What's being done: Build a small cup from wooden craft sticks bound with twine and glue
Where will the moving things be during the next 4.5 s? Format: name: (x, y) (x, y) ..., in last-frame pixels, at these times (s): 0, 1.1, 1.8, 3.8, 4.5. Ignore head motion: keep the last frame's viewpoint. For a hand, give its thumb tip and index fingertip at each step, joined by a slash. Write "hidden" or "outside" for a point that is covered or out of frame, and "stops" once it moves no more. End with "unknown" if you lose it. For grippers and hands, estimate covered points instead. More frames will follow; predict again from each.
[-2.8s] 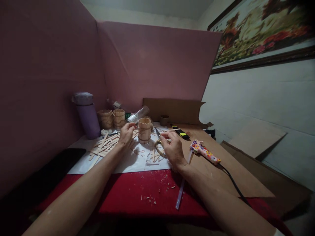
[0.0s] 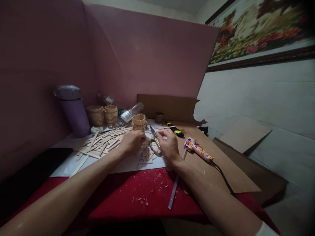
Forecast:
wooden craft-stick cup: (139, 124) (139, 124) (139, 124) (139, 127) (150, 130)
left hand: (143, 139)/(144, 142) (154, 135)/(146, 142) (156, 138)/(151, 144) (146, 137)/(139, 121) (156, 141)/(155, 130)

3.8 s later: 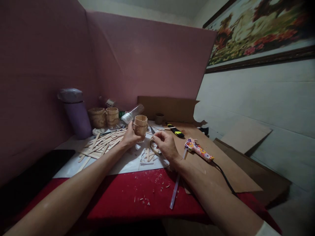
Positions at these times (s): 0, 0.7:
wooden craft-stick cup: (140, 128) (150, 131)
left hand: (147, 137)/(140, 122) (157, 141)/(155, 131)

